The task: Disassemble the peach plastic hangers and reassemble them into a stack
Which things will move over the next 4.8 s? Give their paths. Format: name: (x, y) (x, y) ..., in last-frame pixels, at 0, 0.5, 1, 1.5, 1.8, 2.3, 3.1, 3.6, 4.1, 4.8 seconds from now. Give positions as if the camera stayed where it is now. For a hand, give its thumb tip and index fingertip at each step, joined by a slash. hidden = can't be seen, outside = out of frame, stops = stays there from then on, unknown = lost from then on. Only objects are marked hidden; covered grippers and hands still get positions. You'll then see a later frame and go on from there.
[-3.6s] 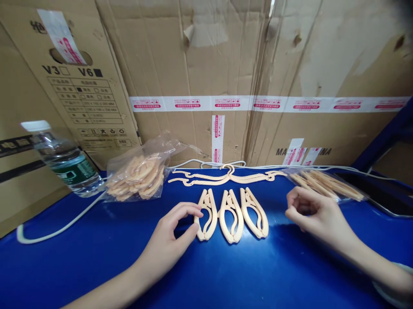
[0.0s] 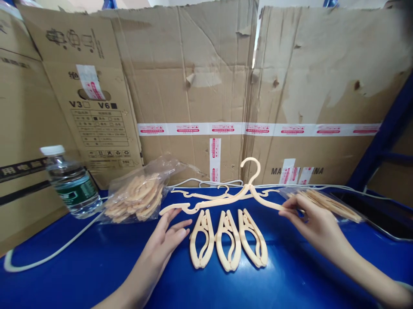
peach folding hanger: (248, 190) (226, 214) (230, 221) (232, 224) (228, 219) (238, 254) (230, 283) (233, 267) (232, 273) (279, 231)
left hand: (184, 222)/(178, 205) (196, 241)/(198, 217) (197, 241)/(200, 227) (198, 244)/(202, 231) (195, 242)/(198, 229) (197, 242)/(196, 223) (216, 265)/(206, 260) (218, 280)/(225, 255) outside/(225, 253) outside/(225, 258)
right hand: (280, 209)/(285, 212) (272, 231)/(266, 229) (297, 230)/(270, 222) (302, 235)/(273, 221) (280, 224)/(270, 212) (276, 222)/(267, 213) (260, 302)/(238, 271) (260, 293)/(242, 265) (263, 300)/(241, 271) (275, 233)/(264, 217)

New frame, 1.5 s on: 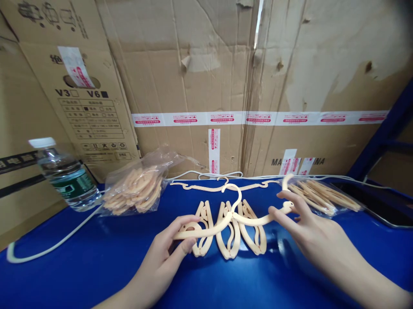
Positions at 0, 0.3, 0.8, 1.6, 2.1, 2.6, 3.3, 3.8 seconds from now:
peach folding hanger: (232, 215) (228, 209) (238, 243) (229, 270) (233, 254) (231, 261) (278, 219) (274, 222)
left hand: (197, 234)/(201, 222) (194, 233)/(197, 220) (196, 232)/(195, 214) (215, 254)/(206, 250) (218, 268)/(224, 245) (217, 303)/(224, 243) (210, 301)/(224, 248) (206, 290)/(227, 254)
right hand: (302, 224)/(273, 211) (280, 214)/(270, 202) (276, 212)/(267, 203) (259, 288)/(237, 260) (259, 281)/(241, 254) (262, 287)/(241, 260) (274, 223)/(263, 207) (272, 235)/(263, 215)

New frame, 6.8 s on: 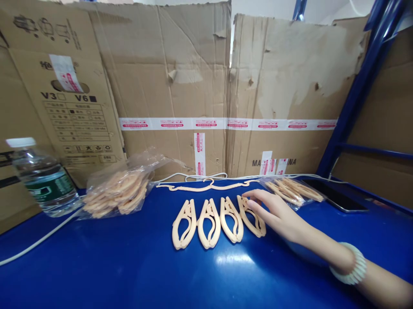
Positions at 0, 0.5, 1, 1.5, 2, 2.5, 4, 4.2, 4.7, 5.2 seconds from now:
peach folding hanger: (211, 186) (211, 186) (210, 186) (211, 186) (212, 186) (222, 175) (208, 196) (208, 195) (215, 254) (213, 259)
right hand: (247, 201)/(241, 200) (255, 186)/(251, 187) (236, 184)/(236, 180) (233, 186)/(232, 182) (238, 187)/(240, 187) (258, 195)/(254, 191) (256, 211)/(242, 200) (249, 210)/(242, 197) (243, 217)/(244, 204) (232, 279)/(211, 261)

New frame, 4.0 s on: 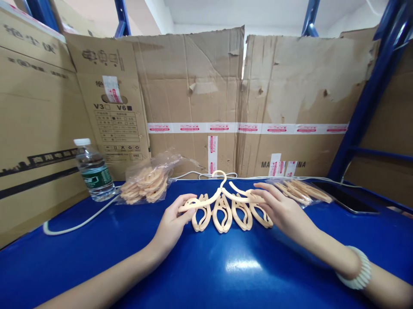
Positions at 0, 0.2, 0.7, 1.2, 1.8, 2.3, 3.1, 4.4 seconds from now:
peach folding hanger: (221, 190) (221, 189) (228, 237) (227, 239) (227, 237) (227, 236) (267, 200) (286, 218)
left hand: (196, 207)/(197, 199) (197, 206)/(197, 197) (207, 212)/(204, 204) (214, 223)/(204, 209) (219, 233)/(214, 201) (217, 230)/(212, 200) (213, 230)/(220, 217) (191, 205)/(196, 200)
right hand: (264, 202)/(252, 193) (258, 201)/(252, 190) (253, 204)/(254, 196) (244, 245)/(227, 233) (244, 250)/(226, 231) (244, 252)/(225, 227) (268, 199)/(257, 191) (278, 218)/(268, 204)

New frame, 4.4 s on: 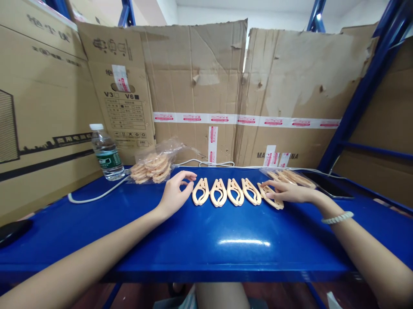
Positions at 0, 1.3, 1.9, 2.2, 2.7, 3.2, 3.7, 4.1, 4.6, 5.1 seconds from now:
peach folding hanger: (201, 192) (201, 192) (200, 191) (200, 189) (198, 187) (196, 185) (195, 183) (191, 178) (191, 176) (193, 174)
peach folding hanger: (218, 192) (218, 192) (218, 192) (217, 192) (215, 190) (212, 187) (210, 185) (207, 179) (206, 178) (207, 174)
peach folding hanger: (235, 192) (235, 192) (235, 192) (233, 192) (231, 191) (229, 190) (226, 189) (221, 185) (220, 184) (220, 179)
peach folding hanger: (251, 191) (251, 191) (247, 189) (246, 188) (243, 186) (241, 184) (238, 182) (233, 179) (232, 178) (231, 175)
peach folding hanger: (270, 195) (266, 193) (264, 188) (263, 189) (260, 188) (257, 187) (254, 187) (247, 182) (245, 180) hidden
left hand: (192, 182)/(197, 178) (195, 184)/(199, 181) (205, 198)/(208, 185) (215, 216)/(220, 194) unknown
right hand: (264, 196)/(259, 187) (259, 189)/(258, 182) (246, 202)/(241, 181) (238, 211)/(232, 188) unknown

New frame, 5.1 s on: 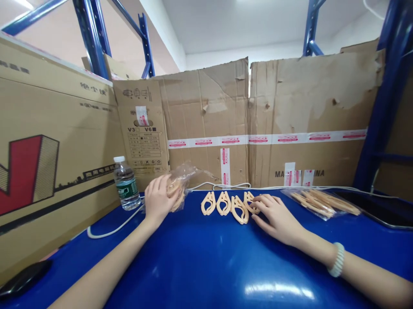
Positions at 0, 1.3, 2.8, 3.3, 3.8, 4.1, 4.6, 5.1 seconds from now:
peach folding hanger: hidden hidden (268, 207) (268, 207) (270, 208) (283, 222) (304, 236) outside
empty clear plastic bag: (181, 178) (250, 247) (240, 247) (242, 248) (250, 255) (252, 263) (257, 271) (255, 268)
left hand: (179, 187)/(174, 175) (225, 231)/(227, 214) (234, 249)/(237, 250) (238, 254)/(240, 255) (233, 253)/(239, 259) (232, 265)/(243, 276) (245, 282)/(248, 287) (249, 291)/(254, 287)
right hand: (253, 214)/(250, 210) (257, 210)/(254, 209) (249, 251)/(242, 256) (245, 253)/(248, 257) (277, 203)/(258, 198) (301, 224)/(285, 219) (331, 231)/(326, 232) outside

